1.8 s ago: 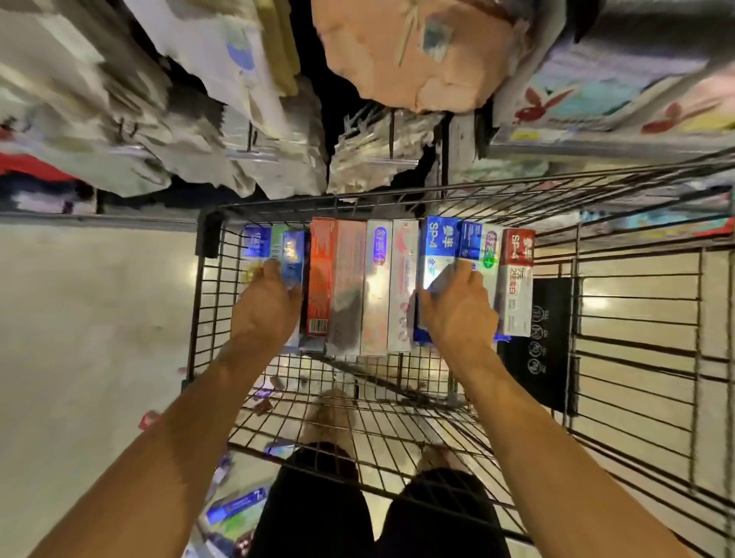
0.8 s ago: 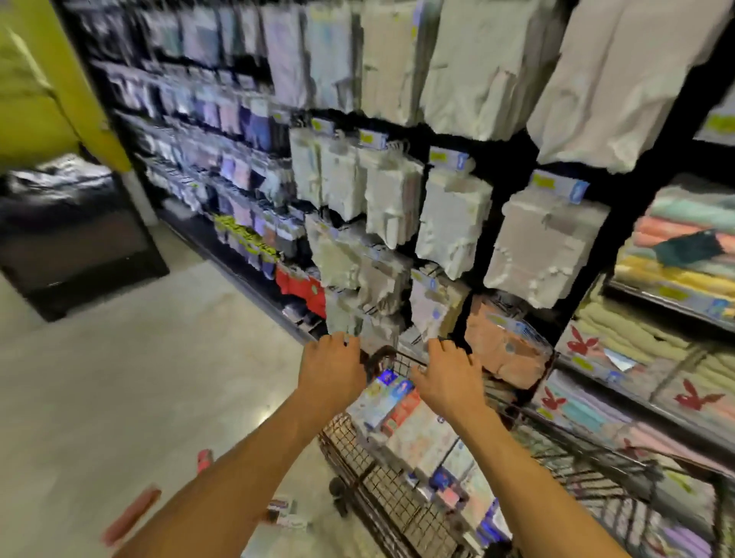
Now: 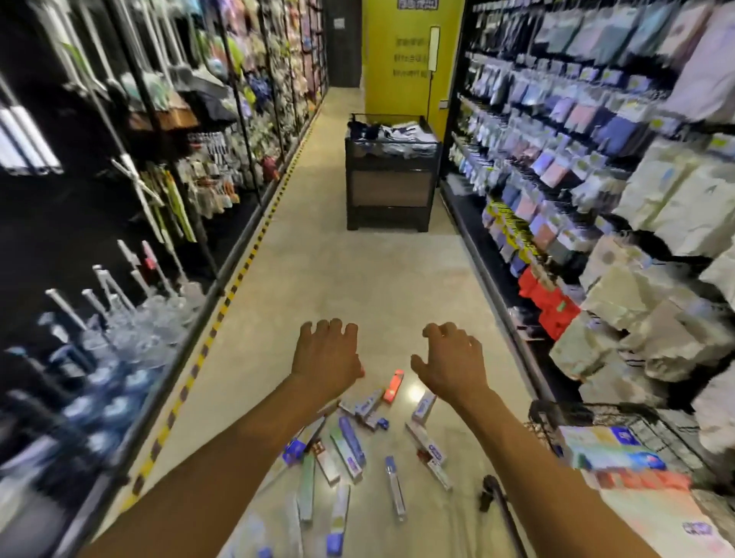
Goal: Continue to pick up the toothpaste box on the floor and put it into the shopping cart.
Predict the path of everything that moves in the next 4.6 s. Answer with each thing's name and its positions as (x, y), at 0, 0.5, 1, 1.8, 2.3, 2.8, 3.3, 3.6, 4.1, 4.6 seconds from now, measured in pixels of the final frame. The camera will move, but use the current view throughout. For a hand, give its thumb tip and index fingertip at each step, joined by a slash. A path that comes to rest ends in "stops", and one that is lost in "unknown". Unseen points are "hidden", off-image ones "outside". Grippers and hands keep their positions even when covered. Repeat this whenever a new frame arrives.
silver-white toothpaste box with pink end: (295, 529) (295, 529) (295, 529) (293, 512) (289, 527) (288, 452) (322, 392) (393, 380) (559, 406) (636, 405)
white toothpaste box with gold circle and blue end: (339, 518) (339, 518) (339, 518) (336, 511) (335, 510) (340, 446) (384, 391) (469, 393) (659, 468) (731, 497)
left hand: (357, 356)/(348, 333) (250, 408)/(241, 388) (275, 497)/(268, 480) (303, 530)/(285, 523) (297, 531)/(281, 529) (298, 454)/(276, 449) (340, 387)/(313, 371) (415, 378)/(388, 355) (588, 414)/(562, 387) (669, 416)/(643, 392)
right hand: (410, 356)/(425, 334) (315, 382)/(322, 356) (331, 471)/(338, 450) (324, 526)/(340, 505) (330, 522)/(341, 499) (334, 457)/(348, 427) (374, 394)/(397, 367) (457, 393)/(488, 370) (640, 452)/(690, 459) (718, 468)/outside

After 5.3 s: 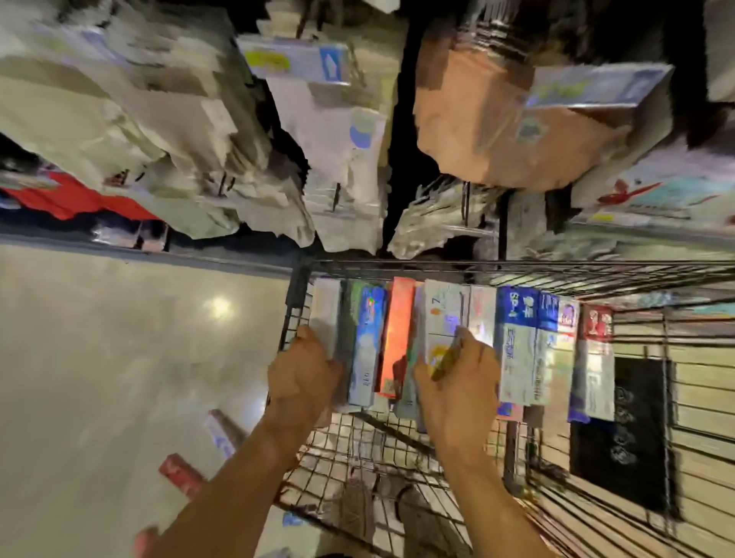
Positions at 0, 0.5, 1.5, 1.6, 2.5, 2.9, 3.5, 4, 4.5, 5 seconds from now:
silver-white toothpaste box with pink end: (322, 339) (319, 322) (316, 340) stops
white toothpaste box with gold circle and blue end: (442, 351) (425, 339) (419, 332) stops
right hand: (420, 359)/(462, 331) (394, 352)/(445, 322) unknown

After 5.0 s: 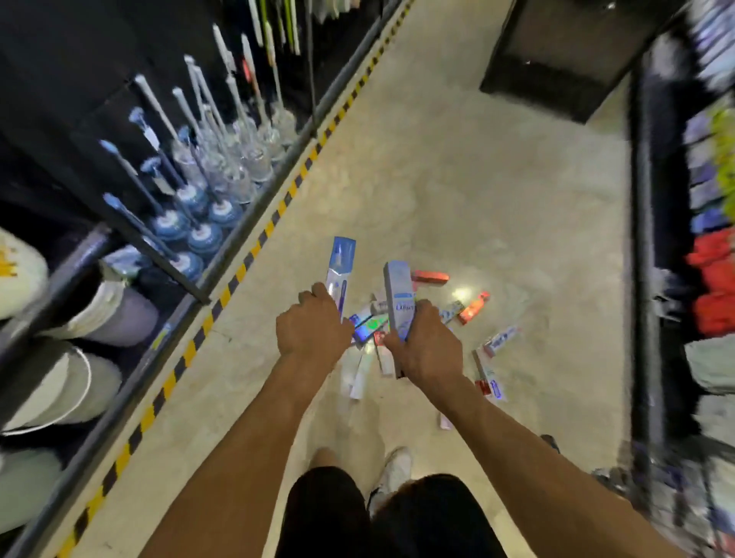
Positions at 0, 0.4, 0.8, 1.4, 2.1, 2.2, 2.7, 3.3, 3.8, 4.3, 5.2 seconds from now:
blue, white and black toothpaste box: (338, 288) (580, 266) outside outside outside outside outside outside stops
light blue toothpaste box: (400, 311) (638, 343) outside outside outside outside outside outside stops
left hand: (345, 318)/(318, 299) (570, 303)/(544, 269) outside outside outside outside outside outside outside outside (519, 350)/(514, 329)
right hand: (385, 330)/(413, 317) (613, 355)/(646, 359) outside outside outside outside outside outside outside outside (573, 389)/(586, 381)

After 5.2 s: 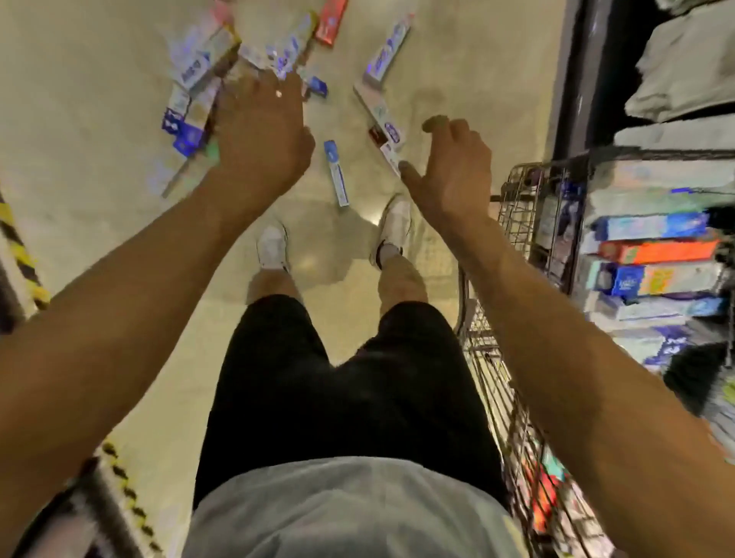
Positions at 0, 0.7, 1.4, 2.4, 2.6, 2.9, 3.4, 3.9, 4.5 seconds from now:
blue, white and black toothpaste box: (335, 173) (335, 173) (332, 167) outside outside outside outside outside (689, 207)
red and white toothpaste box: (387, 152) (387, 152) (382, 147) outside outside outside outside outside (681, 334)
left hand: (299, 130)/(283, 84) (346, 175)/(333, 161) (339, 173)/(325, 148) outside outside outside outside outside (682, 221)/(708, 192)
right hand: (403, 163)/(430, 135) (381, 170)/(394, 152) (385, 162)/(394, 153) outside/(575, 15) outside outside outside (734, 389)/(723, 411) (679, 326)/(664, 341)

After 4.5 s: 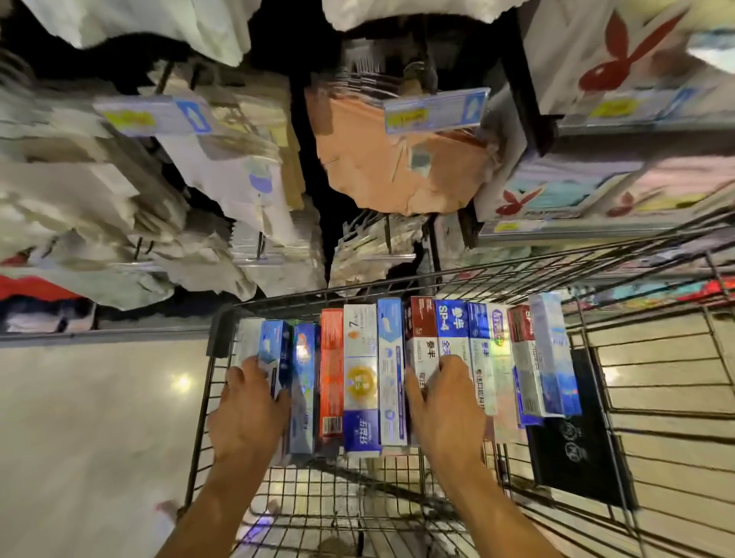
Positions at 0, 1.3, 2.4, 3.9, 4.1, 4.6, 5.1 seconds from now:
blue, white and black toothpaste box: (272, 380) (265, 396) stops
white toothpaste box with pink corner and blue swirl: outside outside outside (171, 541) outside outside hidden

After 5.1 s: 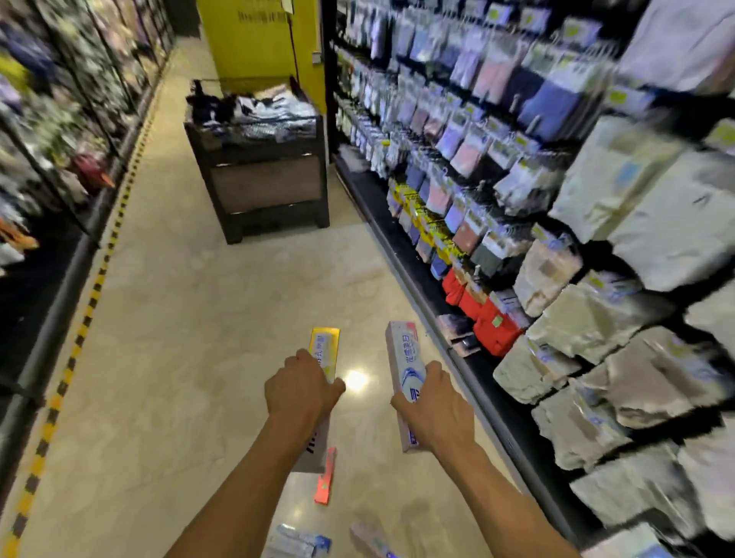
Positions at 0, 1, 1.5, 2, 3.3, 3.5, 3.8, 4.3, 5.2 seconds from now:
yellow and white toothpaste box: (318, 394) outside outside outside outside outside outside outside hidden
white toothpaste box with pink corner and blue swirl: (408, 383) outside outside outside outside outside hidden hidden hidden
left hand: (339, 379)/(305, 368) outside outside outside outside outside (668, 465)/(632, 413) (354, 411)/(342, 382) (331, 507)/(319, 486)
right hand: (397, 395)/(425, 383) outside outside outside outside outside outside (415, 422)/(432, 398) outside/(376, 537)

